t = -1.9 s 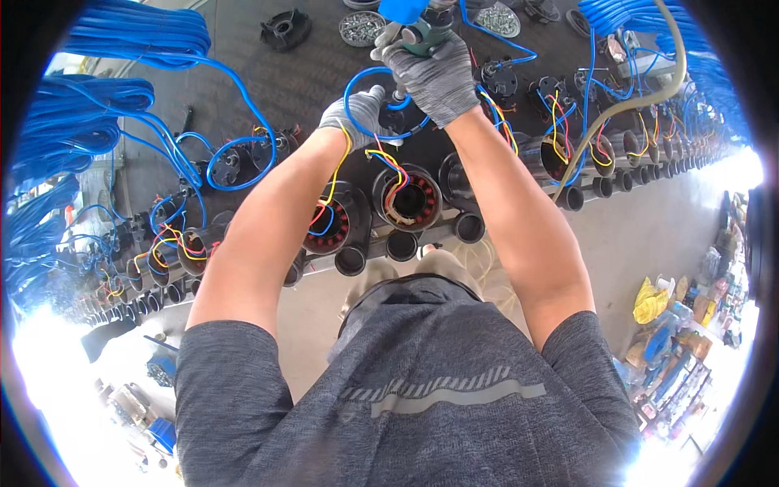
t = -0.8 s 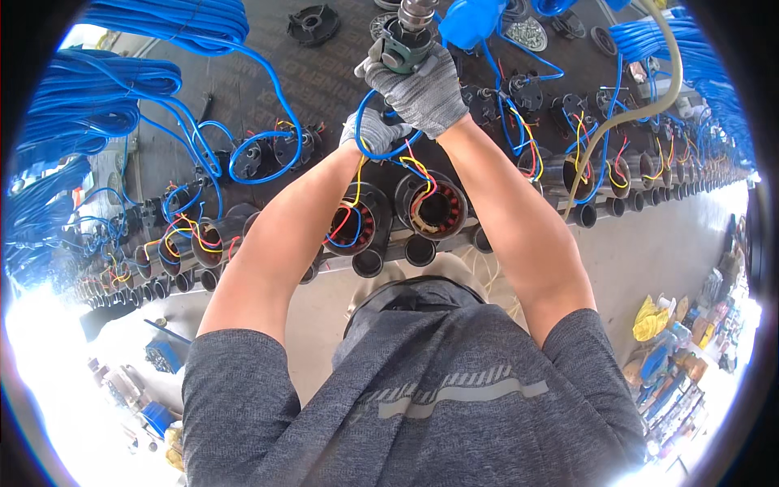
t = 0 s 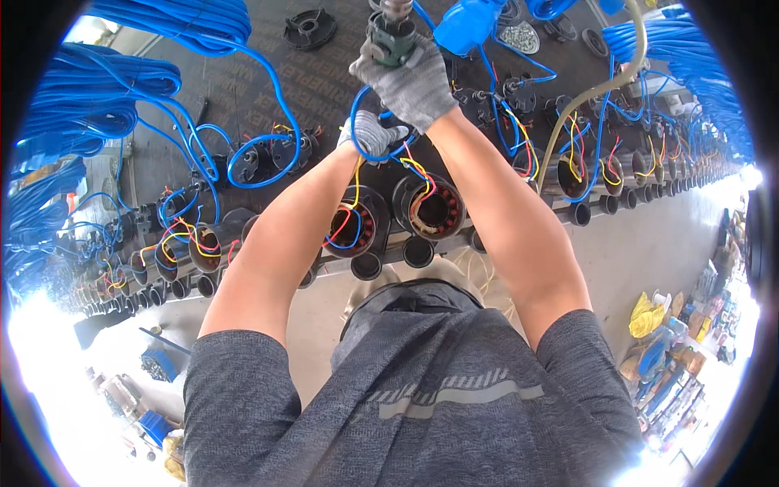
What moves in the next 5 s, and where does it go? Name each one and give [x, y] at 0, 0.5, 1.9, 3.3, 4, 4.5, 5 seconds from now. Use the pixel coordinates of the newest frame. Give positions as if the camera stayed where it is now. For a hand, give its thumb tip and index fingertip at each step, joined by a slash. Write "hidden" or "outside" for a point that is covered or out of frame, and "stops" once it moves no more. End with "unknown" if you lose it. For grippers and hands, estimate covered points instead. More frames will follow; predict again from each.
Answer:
green pneumatic screwdriver with air hose: [392, 39] [404, 37] [397, 72] [408, 62] [414, 59] [434, 67] [428, 65]
left hand: [405, 131]/[396, 98] [405, 141]/[389, 128] [398, 114]/[409, 86] [410, 121]/[411, 88] [383, 152]/[387, 113] [408, 131]/[404, 114] [401, 155]/[387, 106]
right hand: [361, 65]/[357, 49] [368, 53]/[375, 41] [366, 106]/[359, 85] [370, 83]/[371, 68] [377, 86]/[372, 69] [386, 86]/[392, 70] [386, 85]/[382, 71]

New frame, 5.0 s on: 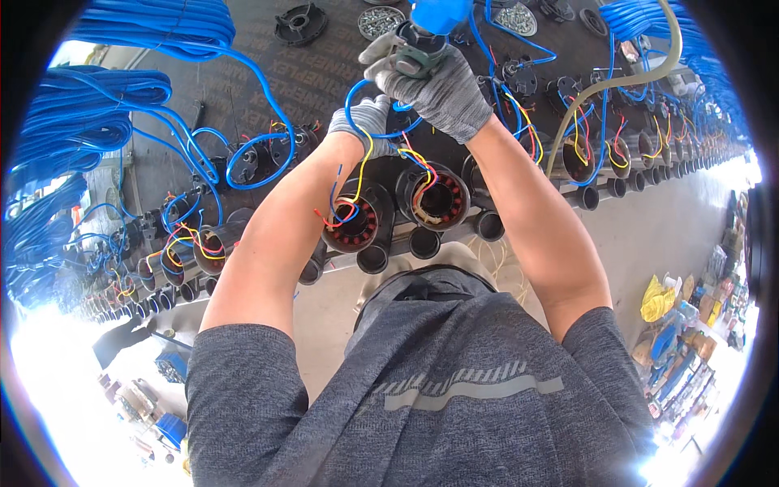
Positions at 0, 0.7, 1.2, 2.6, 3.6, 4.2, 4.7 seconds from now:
green pneumatic screwdriver with air hose: [420, 51] [366, 26] [495, 52] [667, 240] [653, 315] [652, 332] [677, 281]
black pump end cap with blue cord: [397, 122] [386, 123] [390, 123] [372, 121] stops
left hand: [402, 145]/[384, 96] [396, 136]/[380, 101] [399, 129]/[386, 102] [394, 66]/[392, 59] [479, 185]/[483, 168] [457, 239]/[467, 222] [482, 236]/[485, 218]
right hand: [378, 75]/[372, 61] [347, 66]/[344, 48] [459, 63]/[455, 51] [684, 247]/[691, 235] [669, 320]/[672, 312] [670, 333]/[675, 325] [696, 282]/[698, 270]

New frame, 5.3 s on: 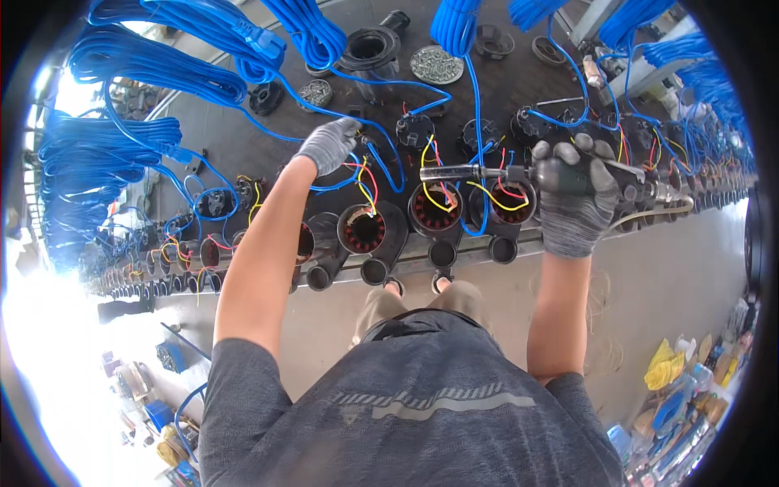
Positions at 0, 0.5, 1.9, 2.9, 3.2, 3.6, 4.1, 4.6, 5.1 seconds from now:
green pneumatic screwdriver with air hose: [566, 178] [489, 98] [397, 93] [381, 101] [366, 100] [372, 96] [374, 106] [377, 100] [380, 99]
black pump end cap with blue cord: [355, 146] [369, 154] [375, 157] [381, 156] stops
left hand: [351, 139]/[356, 127] [372, 160]/[382, 146] [378, 173]/[381, 144] [382, 167]/[383, 148] [376, 182]/[381, 142] [380, 186]/[383, 142] [380, 187]/[378, 146] [385, 188]/[376, 151] [387, 190]/[378, 148]
right hand: [603, 170]/[605, 151] [480, 88]/[483, 65] [383, 106]/[378, 87] [362, 126]/[358, 109] [348, 128]/[348, 114] [349, 122]/[351, 109] [345, 131]/[345, 127] [352, 113]/[357, 111] [355, 116]/[355, 112]

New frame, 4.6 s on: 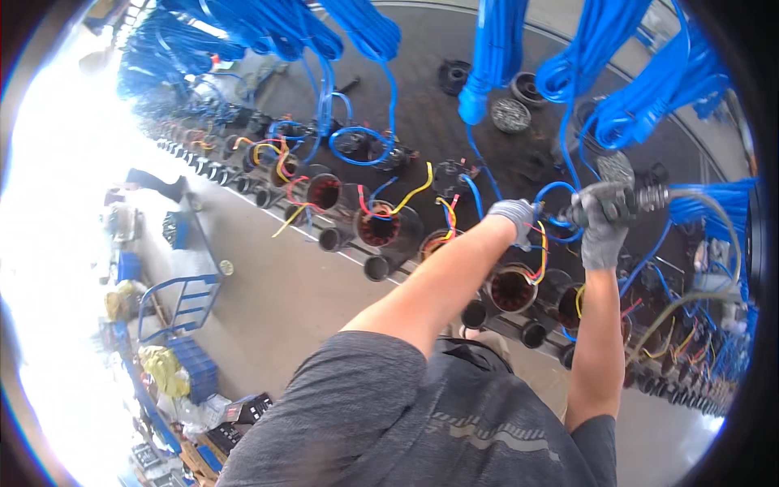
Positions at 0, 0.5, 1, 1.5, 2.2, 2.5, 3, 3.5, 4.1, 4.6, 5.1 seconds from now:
green pneumatic screwdriver with air hose: [611, 205] [605, 199] [600, 196] [590, 189] [590, 184] [591, 184] [593, 188] [585, 185] [592, 179] [590, 185] [635, 229]
black pump end cap with blue cord: [543, 222] [542, 221] [538, 222] [533, 219] [531, 227] [530, 228] [531, 226] [530, 228] [532, 228] [533, 227] [531, 206]
left hand: [525, 248]/[534, 209] [523, 249]/[536, 206] [524, 246]/[535, 204] [514, 234]/[508, 223] [528, 251]/[512, 225] [523, 244]/[511, 228] [528, 252]/[516, 222] [526, 243]/[516, 229] [526, 245]/[515, 232] [524, 243]/[514, 232] [537, 230]/[532, 195]
right hand: [584, 194]/[588, 195] [576, 192]/[580, 190] [568, 195]/[567, 185] [559, 188]/[561, 182] [555, 184]/[562, 179] [557, 182]/[565, 177] [562, 188]/[562, 173] [556, 181]/[561, 181] [562, 177]/[568, 176] [564, 183]/[563, 176] [644, 220]/[655, 203]

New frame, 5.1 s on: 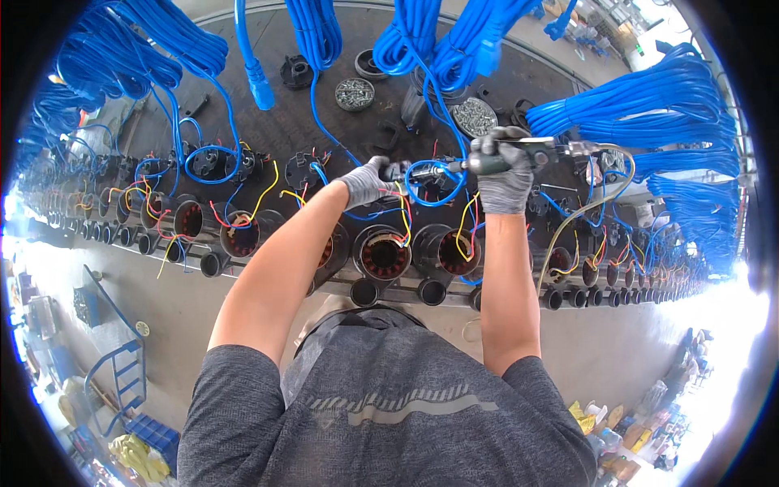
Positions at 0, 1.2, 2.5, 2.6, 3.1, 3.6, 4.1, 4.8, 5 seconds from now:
green pneumatic screwdriver with air hose: [497, 161] [520, 186] [605, 300] [605, 299] [590, 304] [592, 323] [593, 334] [601, 364] [599, 356]
black pump end cap with blue cord: [389, 173] [373, 171] [388, 147] [392, 148] [400, 146] [369, 162] [369, 154] [386, 143] [380, 157]
left hand: [401, 194]/[389, 162] [350, 143]/[374, 146] [354, 156]/[358, 132] [361, 158]/[368, 130] [394, 162]/[399, 129] [373, 167]/[360, 152] [367, 160]/[364, 148] [380, 141]/[373, 141] [389, 164]/[378, 157]
right hand: [504, 149]/[512, 130] [542, 182]/[544, 170] [625, 314]/[631, 302] [625, 314]/[631, 301] [616, 312]/[620, 296] [614, 332]/[618, 315] [616, 344]/[620, 325] [624, 375]/[629, 359] [622, 371]/[629, 355]

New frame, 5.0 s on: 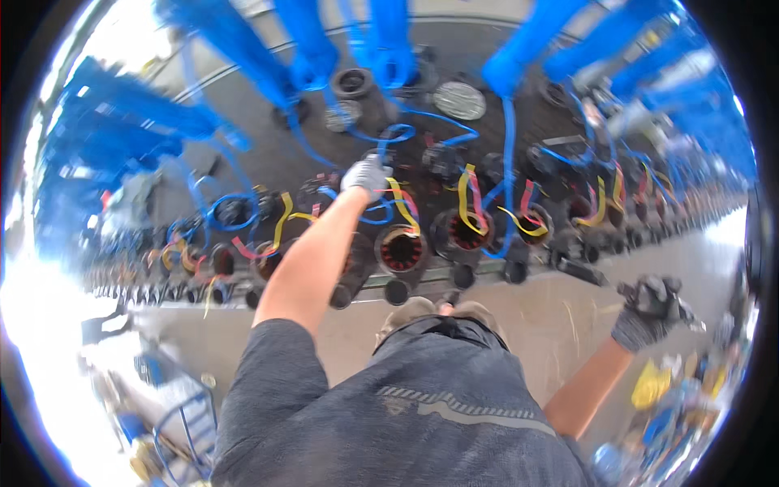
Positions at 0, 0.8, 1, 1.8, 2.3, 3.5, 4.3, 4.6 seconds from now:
green pneumatic screwdriver with air hose: [645, 297] [568, 203] [563, 203] [558, 204] [559, 204] [556, 206] [570, 202] [559, 207]
left hand: [390, 168]/[379, 165] [426, 221]/[408, 219] [423, 219]/[409, 219] [424, 219]/[411, 220] [425, 219]/[411, 220] [427, 235]/[410, 217] [121, 476]/[131, 477] [121, 426]/[125, 420]
right hand: [674, 307]/[677, 288] [587, 182]/[579, 174] [578, 182]/[571, 174] [570, 178]/[563, 174] [570, 179]/[563, 176] [571, 182]/[563, 179] [557, 170]/[547, 174] [570, 187]/[563, 184]

